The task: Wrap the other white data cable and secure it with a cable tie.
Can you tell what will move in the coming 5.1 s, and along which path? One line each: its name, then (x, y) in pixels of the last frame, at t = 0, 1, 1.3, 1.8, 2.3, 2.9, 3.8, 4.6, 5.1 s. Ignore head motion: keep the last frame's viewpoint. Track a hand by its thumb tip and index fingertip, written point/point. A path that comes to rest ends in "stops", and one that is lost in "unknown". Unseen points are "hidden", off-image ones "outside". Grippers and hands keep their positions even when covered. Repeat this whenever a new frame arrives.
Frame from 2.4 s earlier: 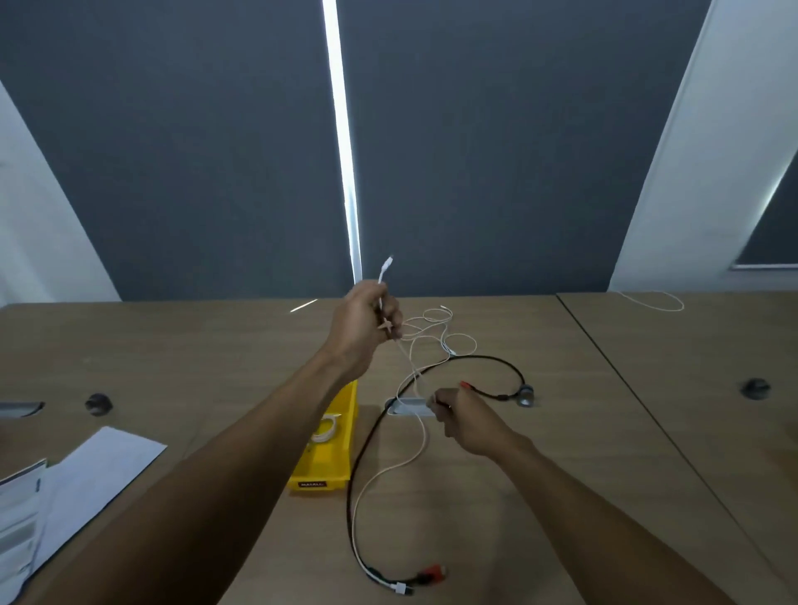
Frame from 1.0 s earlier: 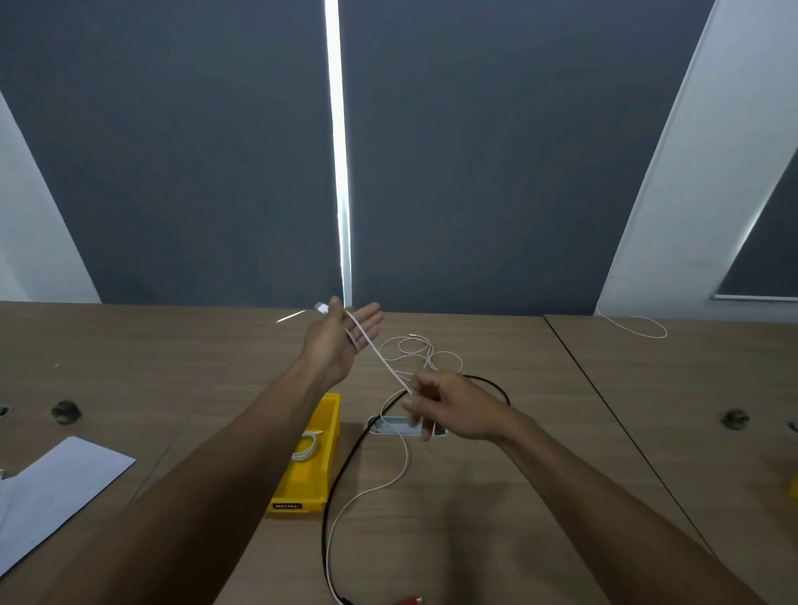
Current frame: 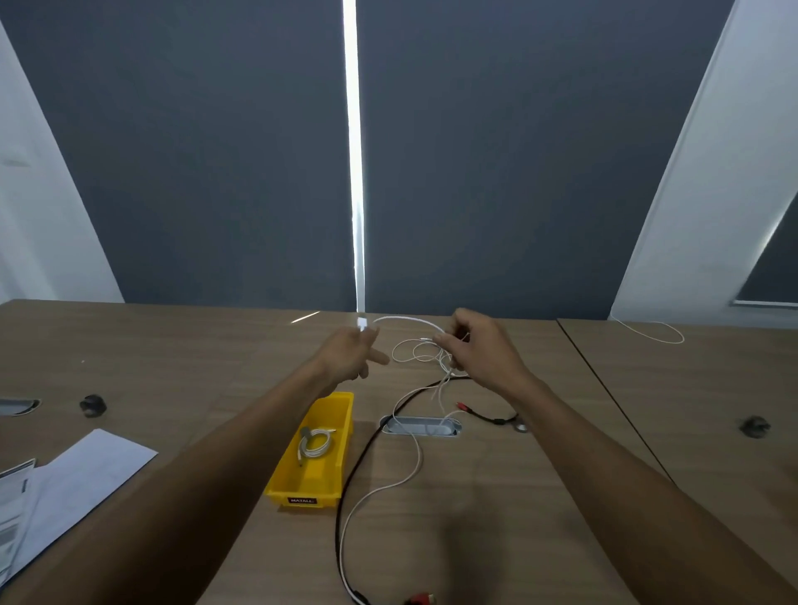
white data cable: (426, 323) (415, 360) (421, 336) (401, 360) (396, 339) (419, 311) (398, 330) (404, 311) (395, 324)
left hand: (373, 324)/(378, 345) (394, 326)/(392, 346) (391, 348)/(392, 379) (354, 291)/(381, 303) (365, 266)/(382, 273) (390, 332)/(397, 357) (368, 271)/(368, 281) (328, 281)/(363, 296) (350, 228)/(360, 238)
right hand: (438, 336)/(456, 343) (449, 376)/(463, 380) (433, 348)/(451, 353) (426, 396)/(438, 406) (459, 408)/(463, 418) (431, 326)/(443, 330) (456, 392)/(462, 401) (446, 330)/(442, 348) (440, 387)/(441, 399)

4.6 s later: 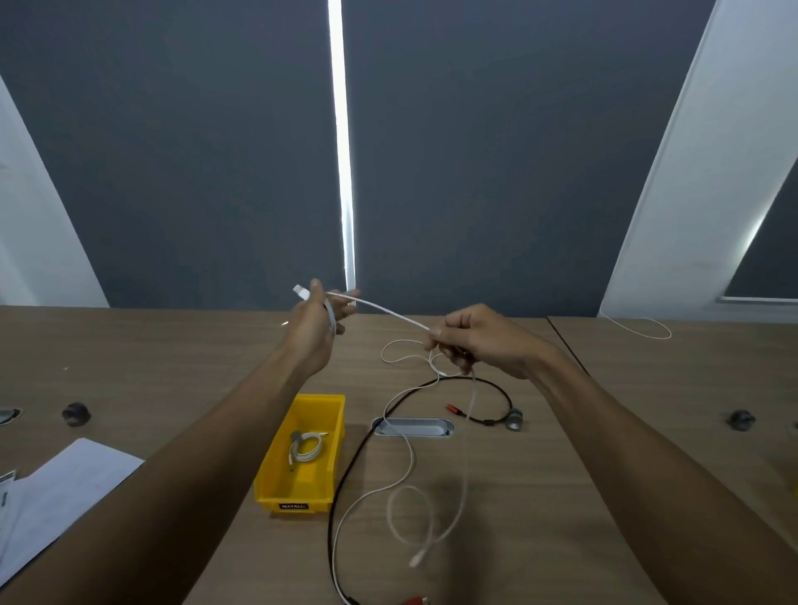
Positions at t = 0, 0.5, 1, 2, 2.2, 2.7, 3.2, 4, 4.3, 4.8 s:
white data cable: (393, 313) (384, 327) (429, 314) (360, 324) (361, 321) (412, 324) (386, 298) (365, 315) (362, 323) (374, 310)
left hand: (315, 284)/(351, 299) (336, 230)/(346, 240) (410, 326)/(399, 356) (328, 253)/(344, 268) (351, 253)/(354, 278) (392, 327)/(390, 366) (367, 307)/(366, 345) (337, 282)/(365, 330) (354, 276)/(366, 295) (372, 280)/(375, 297)
right hand: (435, 332)/(431, 351) (430, 390)/(430, 401) (441, 315)/(454, 324) (431, 400)/(434, 410) (446, 391)/(452, 402) (429, 326)/(445, 331) (447, 279)/(441, 304) (411, 321)/(402, 345) (405, 389)/(397, 405) (452, 394)/(460, 402)

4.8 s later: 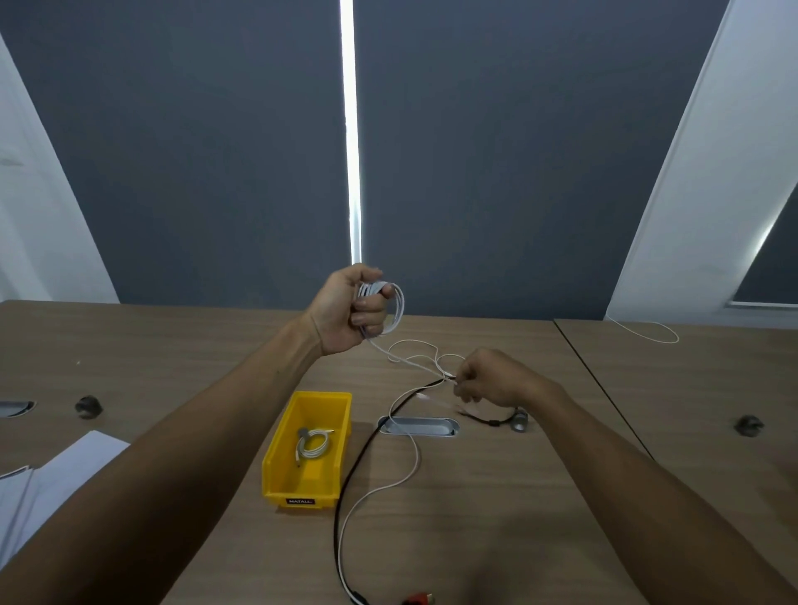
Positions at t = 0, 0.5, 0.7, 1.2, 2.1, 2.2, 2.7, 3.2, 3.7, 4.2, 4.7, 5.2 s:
white data cable: (384, 308) (402, 353) (382, 327) (363, 298) (400, 345) (387, 335) (387, 330) (402, 342) (410, 338) (410, 356) (409, 366) (429, 383)
left hand: (384, 279)/(386, 295) (411, 351)/(401, 382) (394, 324)/(393, 365) (340, 264)/(358, 271) (416, 340)/(411, 372) (403, 324)/(406, 353) (387, 304)/(390, 313) (394, 296)/(395, 334) (407, 292)/(405, 326) (396, 321)/(396, 315) (400, 321)/(403, 327) (421, 365)/(431, 369)
right hand: (459, 392)/(468, 401) (458, 337)/(486, 352) (453, 325)/(456, 343) (433, 363)/(427, 368) (438, 351)/(449, 360) (434, 352)/(431, 354) (421, 340)/(435, 360) (424, 335)/(422, 347) (429, 337)/(433, 347) (424, 339)/(433, 303) (421, 349)/(430, 350) (443, 371)/(442, 340)

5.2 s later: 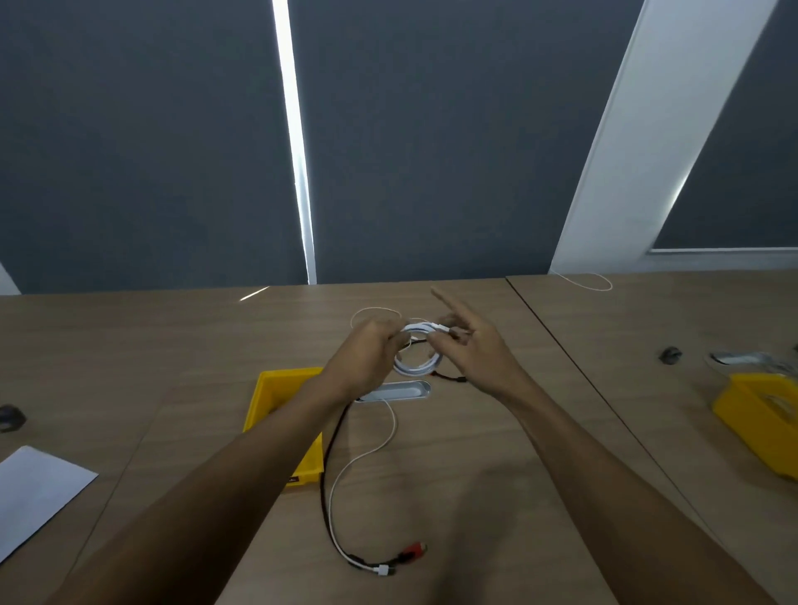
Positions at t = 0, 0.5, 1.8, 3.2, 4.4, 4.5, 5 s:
white data cable: (416, 349) (480, 391) (649, 509) (621, 454) (612, 422) (616, 424) (622, 424)
gray cable tie: hidden hidden hidden (616, 423) (610, 397) (614, 402) (620, 389)
left hand: (407, 332)/(416, 335) (467, 377)/(472, 373) (629, 487)/(627, 499) (612, 436)/(611, 448) (594, 411)/(606, 411) (600, 412)/(612, 409) (611, 416)/(619, 410)
right hand: (430, 336)/(426, 305) (489, 375)/(488, 363) (644, 535)/(630, 523) (621, 425)/(619, 421) (631, 416)/(624, 420) (638, 420)/(620, 418) (624, 424)/(620, 414)

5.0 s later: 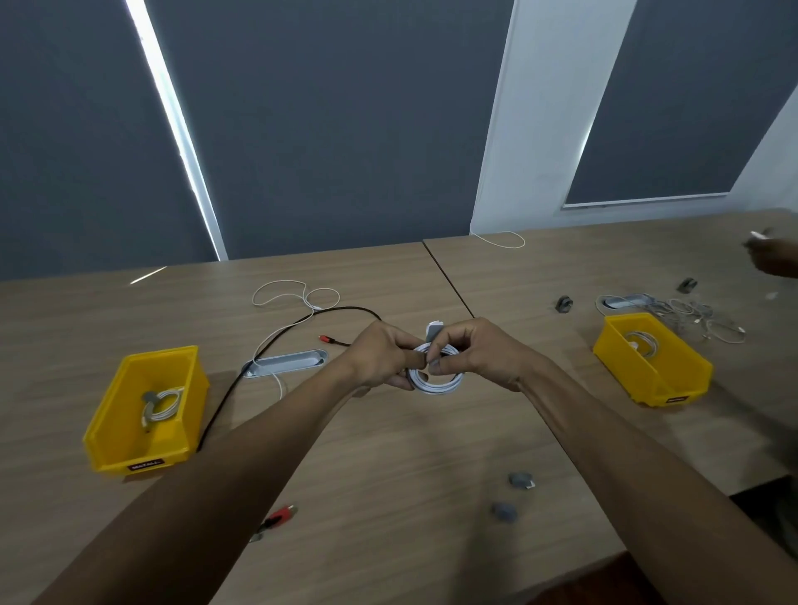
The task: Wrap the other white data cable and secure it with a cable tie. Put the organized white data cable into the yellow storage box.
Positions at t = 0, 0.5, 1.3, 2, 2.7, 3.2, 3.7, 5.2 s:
white data cable: (435, 369) (438, 360) (432, 361) (429, 370) (416, 350) (305, 367) (150, 379) (166, 396)
gray cable tie: (434, 336) (428, 329) (421, 331) (425, 341) (416, 324) (302, 343) (152, 358) (155, 383)
left hand: (426, 363)/(435, 357) (424, 359)/(429, 359) (420, 360)/(425, 354) (417, 358)/(418, 366) (395, 339)/(412, 333) (284, 366)/(294, 350) (135, 382)/(138, 378) (168, 417)/(174, 415)
right hand: (435, 370)/(432, 360) (437, 339)/(433, 334) (429, 339)/(430, 331) (427, 340)/(436, 353) (421, 326)/(416, 315) (323, 355)/(324, 355) (175, 371)/(181, 373) (238, 402)/(229, 403)

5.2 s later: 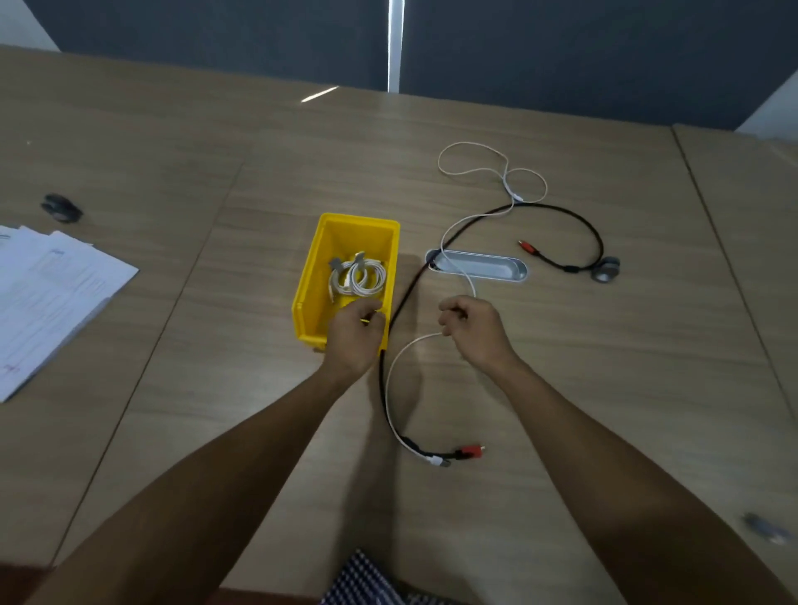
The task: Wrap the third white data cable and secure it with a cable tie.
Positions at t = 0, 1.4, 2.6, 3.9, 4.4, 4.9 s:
thin white data cable: (443, 246) (444, 250) (522, 222) (481, 323) (417, 307) (477, 275)
left hand: (381, 317)/(382, 311) (425, 396)/(426, 397) (528, 129)/(527, 156) (393, 28)/(452, 49) (511, 18)/(558, 71) outside/(529, 34)
right hand: (453, 320)/(440, 316) (473, 381)/(469, 384) (535, 311)/(540, 321) (539, 370)/(531, 383) (486, 246)/(465, 247) (522, 344)/(521, 358)

